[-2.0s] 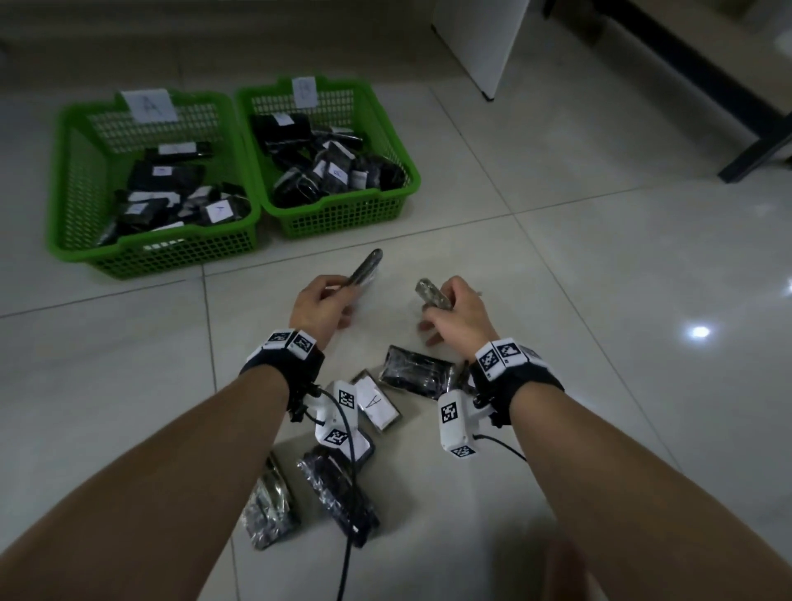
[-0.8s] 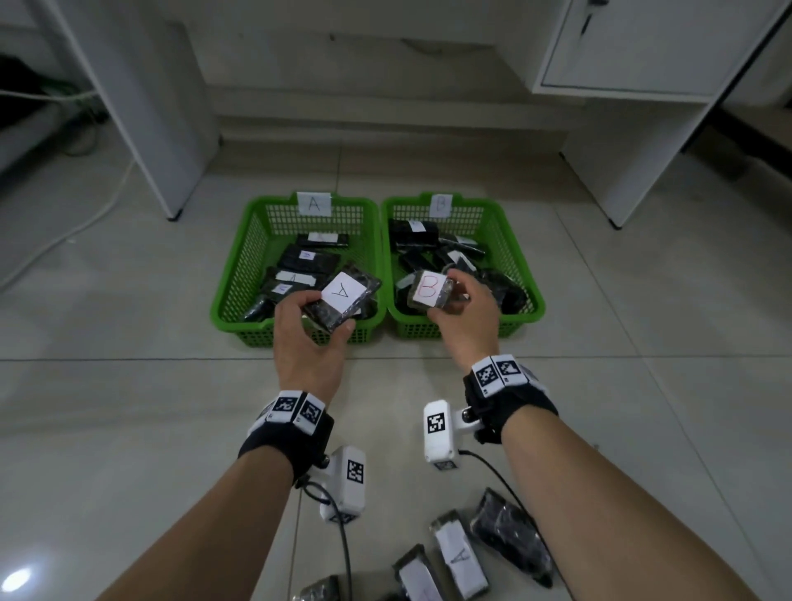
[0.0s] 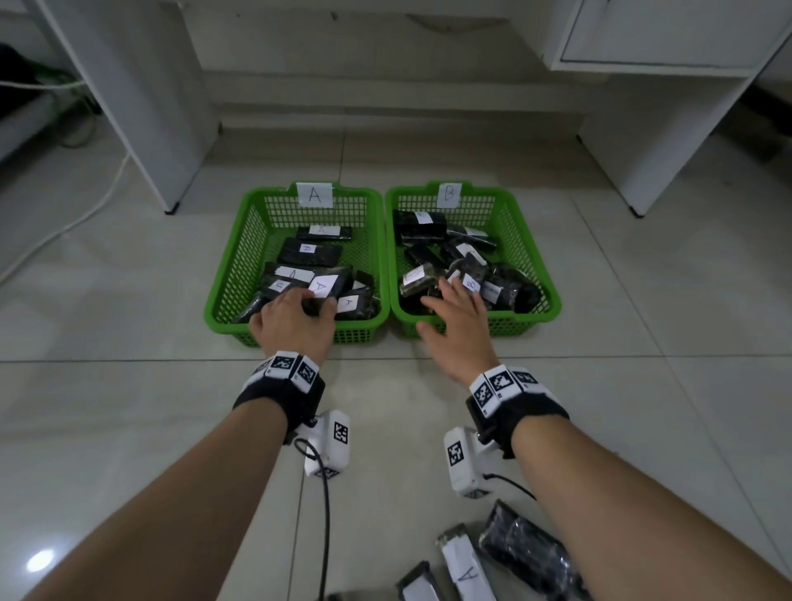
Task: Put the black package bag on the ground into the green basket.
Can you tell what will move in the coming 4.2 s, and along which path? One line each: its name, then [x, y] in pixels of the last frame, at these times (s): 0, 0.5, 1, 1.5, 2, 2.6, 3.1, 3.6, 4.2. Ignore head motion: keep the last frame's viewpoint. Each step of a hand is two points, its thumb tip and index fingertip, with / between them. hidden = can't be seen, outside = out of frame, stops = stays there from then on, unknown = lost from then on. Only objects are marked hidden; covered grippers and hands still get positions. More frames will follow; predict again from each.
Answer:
slim package with wide white A label: [464, 564] [464, 564] [472, 560] [445, 517] [416, 377] [319, 270] [280, 277] [272, 277] [264, 277]
glossy black package with A label: [530, 549] [530, 549] [525, 549] [506, 525] [494, 417] [409, 327] [338, 269] [347, 274] [347, 274]
left hand: [331, 295]/[312, 297] [448, 413]/[441, 406] [472, 586]/[464, 537] [444, 528]/[445, 496] [402, 399]/[414, 383] [303, 291]/[315, 279] [287, 297]/[286, 287] [279, 298]/[271, 276] outside
right hand: [419, 320]/[419, 296] [496, 426]/[496, 410] [520, 578]/[537, 511] [492, 548]/[503, 493] [511, 414]/[485, 409] [428, 346]/[422, 324] [337, 289]/[346, 268] [342, 330]/[348, 300] outside

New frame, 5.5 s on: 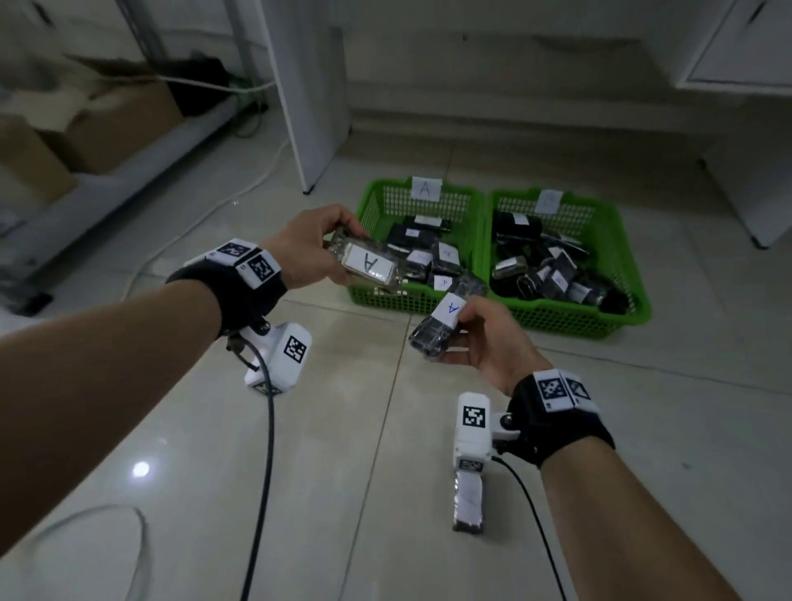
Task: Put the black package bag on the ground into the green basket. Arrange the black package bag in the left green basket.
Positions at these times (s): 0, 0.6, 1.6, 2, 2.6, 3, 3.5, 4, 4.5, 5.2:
shiny brownish package with A label: [368, 263] [350, 228] [372, 267] [372, 267] [372, 267] hidden hidden hidden hidden hidden
long black package with blue A label: [445, 316] [432, 261] [426, 245] [426, 245] [426, 245] [426, 245] [426, 245] [419, 238] [405, 243] [413, 254]
flat black package with large A label: [468, 499] [468, 499] [468, 499] [469, 506] [459, 338] [394, 264] [381, 262] stops
small square black package with A label: [664, 575] [664, 575] [664, 575] [636, 563] [525, 402] [467, 303] [430, 274] [416, 278] stops
left hand: [355, 287]/[366, 238] [349, 250]/[341, 220] [443, 339]/[450, 323] [456, 515]/[490, 506] [461, 361]/[459, 323] [395, 280]/[388, 256] [385, 275]/[373, 253] [380, 270]/[377, 251] [357, 222]/[360, 216] [337, 194]/[342, 188]
right hand: [455, 316]/[440, 312] [428, 249]/[440, 245] [558, 481]/[570, 450] outside/[647, 572] [502, 412]/[534, 378] [444, 311]/[464, 280] [412, 279]/[426, 270] [416, 243]/[424, 236] [415, 234]/[425, 242] [400, 238]/[417, 242]

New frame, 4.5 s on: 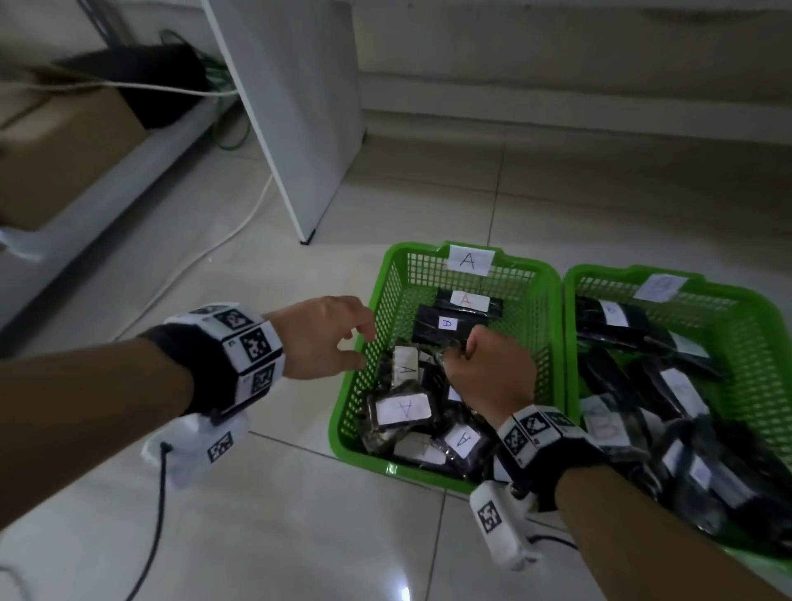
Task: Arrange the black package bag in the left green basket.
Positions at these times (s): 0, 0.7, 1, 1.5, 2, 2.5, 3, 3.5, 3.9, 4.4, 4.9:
glossy black package with A label: hidden hidden hidden hidden [513, 370] [513, 370] [513, 370] [513, 370] [513, 370] [502, 367] [490, 302]
long black package with blue A label: [441, 356] [452, 377] [466, 379] [459, 363] stops
black package with red A label: [469, 301] [469, 301] [469, 301] [466, 301] [459, 313] [488, 298] [490, 294] [499, 298] [487, 304] [420, 318] [418, 327]
wide black package with tiny blue A label: [447, 325] [447, 325] [447, 325] [447, 325] [443, 330] [447, 330] [454, 322] [455, 313] [443, 305] [433, 301] [433, 301]
left hand: [368, 359]/[374, 339] [334, 333]/[342, 313] [388, 333]/[393, 317] [423, 352]/[426, 329] [420, 336]/[425, 326] [432, 310]/[434, 302] [436, 318]/[446, 315] [434, 317]/[454, 316] [431, 307]/[443, 284] [407, 325]/[418, 307] [412, 339]/[422, 314]
right hand: [456, 351]/[472, 366] [434, 353]/[458, 357] [447, 339]/[472, 358] [474, 342]/[480, 306] [475, 338]/[479, 311] [514, 316]/[509, 298] [508, 319]/[507, 303] [521, 316]/[520, 290] [504, 341]/[512, 304] [529, 418]/[495, 359] [461, 315]/[506, 313]

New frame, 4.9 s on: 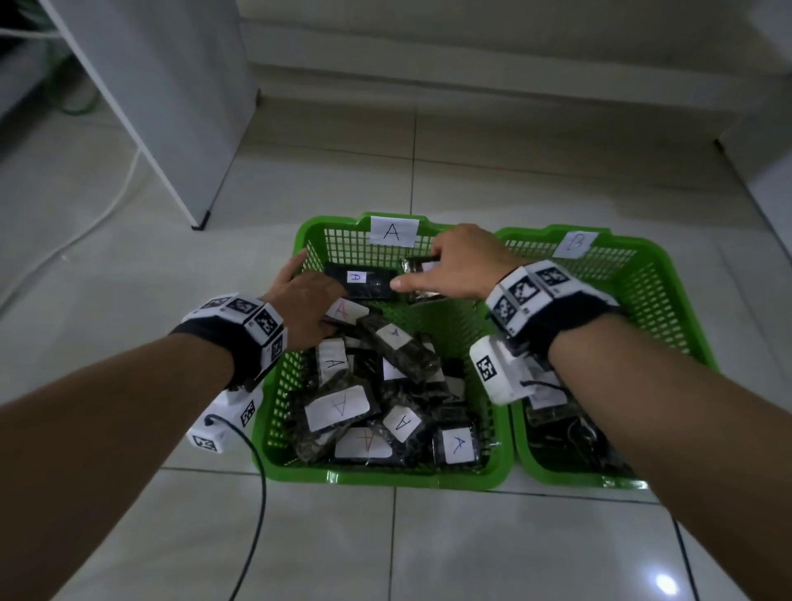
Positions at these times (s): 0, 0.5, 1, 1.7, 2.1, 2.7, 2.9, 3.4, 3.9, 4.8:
glossy black package with A label: [421, 275] [407, 315] [422, 291] [401, 281] [401, 278] [406, 283] [405, 287] [402, 298] stops
long black package with blue A label: [398, 341] [398, 341] [398, 341] [398, 341] [398, 341] [398, 341] [398, 341] [417, 301] [432, 279] [416, 307]
black package with red A label: [346, 311] [347, 315] [348, 316] [348, 315] [348, 315] [352, 291] [351, 302] [365, 319] [363, 318] [349, 316]
left hand: [341, 325]/[349, 296] [340, 326]/[344, 297] [340, 328]/[350, 297] [339, 328]/[349, 296] [338, 330]/[348, 299] [348, 315]/[350, 279] [351, 318]/[351, 284] [355, 335]/[357, 323] [366, 336]/[348, 326] [343, 361]/[350, 332]
right hand: [392, 293]/[438, 285] [430, 324]/[433, 309] [444, 270]/[446, 270] [423, 300]/[424, 283] [421, 294]/[422, 269] [424, 285]/[420, 273] [368, 323]/[397, 316] [415, 319]/[431, 320] [433, 306]/[443, 273] [434, 315]/[430, 298]

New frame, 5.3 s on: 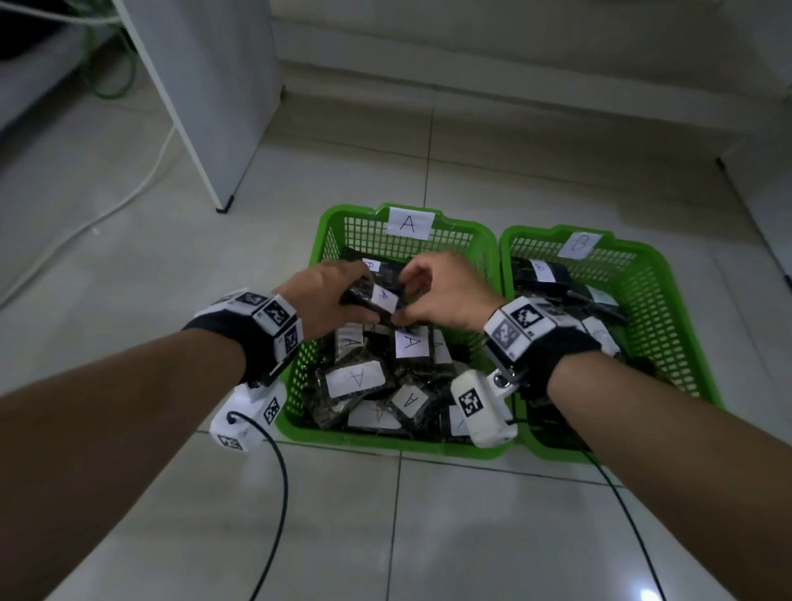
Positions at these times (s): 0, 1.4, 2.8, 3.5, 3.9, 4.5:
black package with square A label: [412, 343] [431, 295] hidden hidden [434, 306] [434, 306]
slim package with wide white A label: [349, 341] [349, 341] [398, 285] [426, 259] [436, 257] [443, 254]
long black package with blue A label: [379, 297] [357, 301] [306, 257] [359, 275] [406, 251] [424, 247]
left hand: [376, 315]/[369, 287] [349, 304]/[341, 263] [307, 259]/[290, 245] [349, 286]/[343, 253] [372, 311]/[368, 274] [358, 338]/[363, 301]
right hand: [394, 320]/[401, 291] [454, 314]/[439, 279] [368, 296]/[381, 279] [394, 304]/[411, 269] [421, 280]/[435, 262] [454, 251]/[448, 249]

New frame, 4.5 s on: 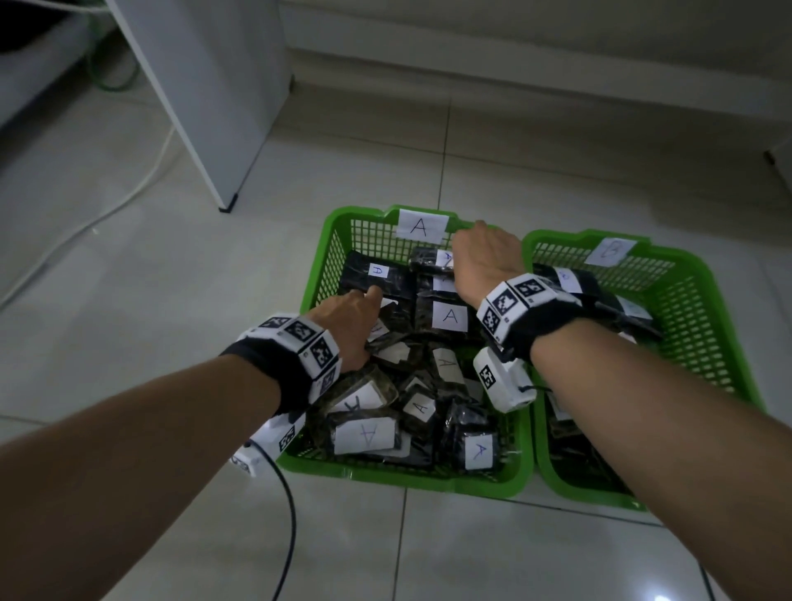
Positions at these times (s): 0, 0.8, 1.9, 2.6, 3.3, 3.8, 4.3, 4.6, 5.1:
slim package with wide white A label: [457, 261] [467, 257] [452, 285] [422, 282] [384, 260] stops
shiny brownish package with A label: [355, 397] [355, 397] [355, 397] [355, 397] [355, 397] [355, 397] [355, 397] [355, 397] [375, 397]
small black package with purple A label: [375, 331] [376, 261] [397, 270] hidden hidden hidden hidden hidden hidden
left hand: [363, 351]/[370, 311] [356, 279]/[370, 245] [372, 283]/[396, 276] [403, 271]/[407, 257] [358, 267]/[370, 264] [360, 250]/[385, 245] [299, 145]/[322, 144] [337, 231]/[352, 227] [368, 405]/[359, 380]
right hand: [470, 258]/[464, 255] [463, 287]/[464, 248] [459, 307]/[449, 279] [420, 307]/[431, 275] [447, 317]/[445, 293] [448, 316]/[449, 287] [409, 361]/[411, 323] [404, 386]/[409, 337] [410, 391]/[411, 352]

